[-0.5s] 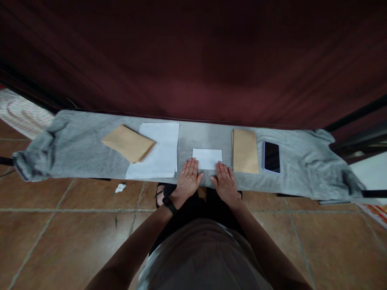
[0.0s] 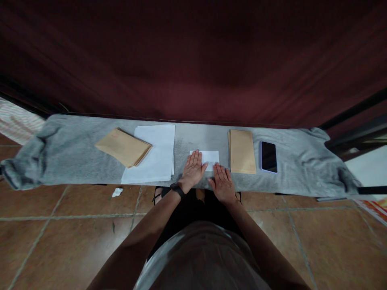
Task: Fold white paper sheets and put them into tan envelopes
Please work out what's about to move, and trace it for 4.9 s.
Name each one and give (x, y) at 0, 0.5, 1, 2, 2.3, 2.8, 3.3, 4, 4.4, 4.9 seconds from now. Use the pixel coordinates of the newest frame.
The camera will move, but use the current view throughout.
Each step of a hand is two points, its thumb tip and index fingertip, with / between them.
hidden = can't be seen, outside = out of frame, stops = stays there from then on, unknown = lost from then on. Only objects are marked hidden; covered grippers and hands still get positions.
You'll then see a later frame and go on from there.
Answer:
tan envelope: (123, 147) (123, 147) (123, 147) (123, 147) (123, 147) (122, 146) (123, 145) (151, 159) (156, 162) (168, 178)
right hand: (209, 180)/(213, 166) (210, 174)/(212, 163) (206, 164)/(209, 153) (208, 163)/(213, 152) (208, 164)/(213, 152) (208, 164)/(213, 152) (208, 163)/(213, 152) (208, 163)/(211, 153) (179, 165)/(177, 165) (190, 178)/(185, 175)

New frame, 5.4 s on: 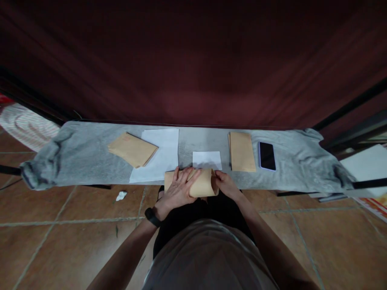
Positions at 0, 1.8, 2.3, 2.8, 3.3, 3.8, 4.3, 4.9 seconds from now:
folded white paper sheet: (207, 160) (207, 160) (207, 160) (207, 160) (207, 160) (206, 158) (205, 168) (208, 167)
tan envelope: (192, 183) (207, 214) (205, 208) (197, 196) (172, 180) (167, 179) (169, 179) (177, 175)
left hand: (195, 197)/(199, 171) (205, 224)/(217, 204) (194, 216)/(204, 194) (195, 208)/(202, 183) (177, 190)/(176, 167) (173, 188)/(171, 165) (174, 189)/(173, 165) (180, 186)/(180, 160)

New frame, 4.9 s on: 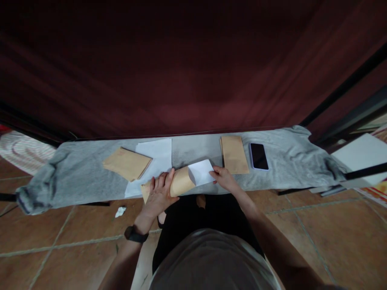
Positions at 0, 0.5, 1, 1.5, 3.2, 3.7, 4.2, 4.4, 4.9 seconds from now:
folded white paper sheet: (200, 173) (209, 169) (211, 170) (215, 166) hidden hidden hidden hidden hidden
tan envelope: (170, 184) (186, 177) (190, 176) (194, 169) (196, 162) (198, 161) stops
left hand: (176, 196)/(173, 170) (190, 188)/(190, 164) (194, 188)/(196, 164) (198, 184)/(195, 163) (205, 183)/(199, 175) (202, 181)/(198, 174) (198, 178)/(195, 173) (195, 177)/(192, 171) (193, 176)/(190, 172)
right hand: (210, 172)/(214, 178) (210, 172)/(210, 178) (209, 175)/(208, 179) (213, 171)/(216, 170) unknown

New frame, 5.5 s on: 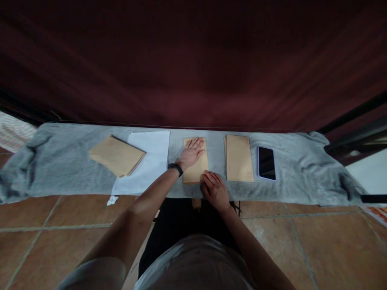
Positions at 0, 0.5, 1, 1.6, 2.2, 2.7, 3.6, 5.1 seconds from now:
left hand: (203, 152)/(205, 142) (205, 159)/(209, 149) (203, 174)/(209, 165) (196, 191)/(202, 182) stops
right hand: (204, 186)/(200, 176) (205, 186)/(201, 176) (209, 185)/(202, 179) (201, 173)/(197, 165) (199, 156)/(202, 145) (202, 178)/(200, 166) (192, 154)/(188, 145) (203, 188)/(198, 180)

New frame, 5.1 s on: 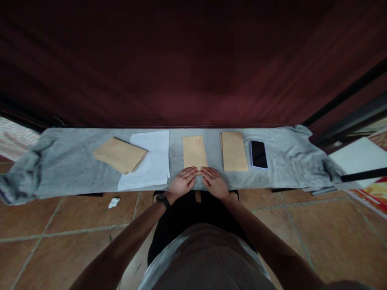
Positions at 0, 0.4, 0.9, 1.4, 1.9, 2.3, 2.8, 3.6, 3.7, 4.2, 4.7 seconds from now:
left hand: (195, 179)/(201, 172) (198, 166)/(201, 165) (203, 168)/(205, 161) (197, 176)/(200, 173) (195, 175)/(199, 172) (195, 175)/(200, 170) (195, 178)/(200, 172) (195, 184)/(196, 172) (195, 184)/(195, 172) (206, 172)/(208, 163) (209, 148)/(204, 140)
right hand: (203, 179)/(198, 172) (205, 178)/(199, 174) (207, 178)/(200, 175) (206, 176)/(202, 175) (207, 173)/(203, 173) (207, 173)/(204, 170) (199, 186)/(196, 175) (204, 184)/(203, 172) stops

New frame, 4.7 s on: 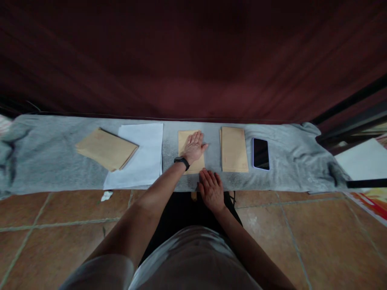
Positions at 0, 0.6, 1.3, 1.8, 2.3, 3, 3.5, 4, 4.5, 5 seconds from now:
tan envelope: (191, 152) (191, 151) (190, 153) (191, 152) (198, 148) (193, 153) stops
left hand: (207, 145)/(203, 135) (197, 187)/(199, 173) (184, 181)/(184, 171) unknown
right hand: (201, 184)/(200, 173) (201, 184)/(200, 173) (199, 184)/(201, 172) (194, 178)/(198, 170) (198, 166)/(197, 174) (199, 185)/(196, 174) (199, 185)/(196, 174) (199, 185)/(196, 173) (199, 185)/(198, 174) (203, 184)/(199, 176)

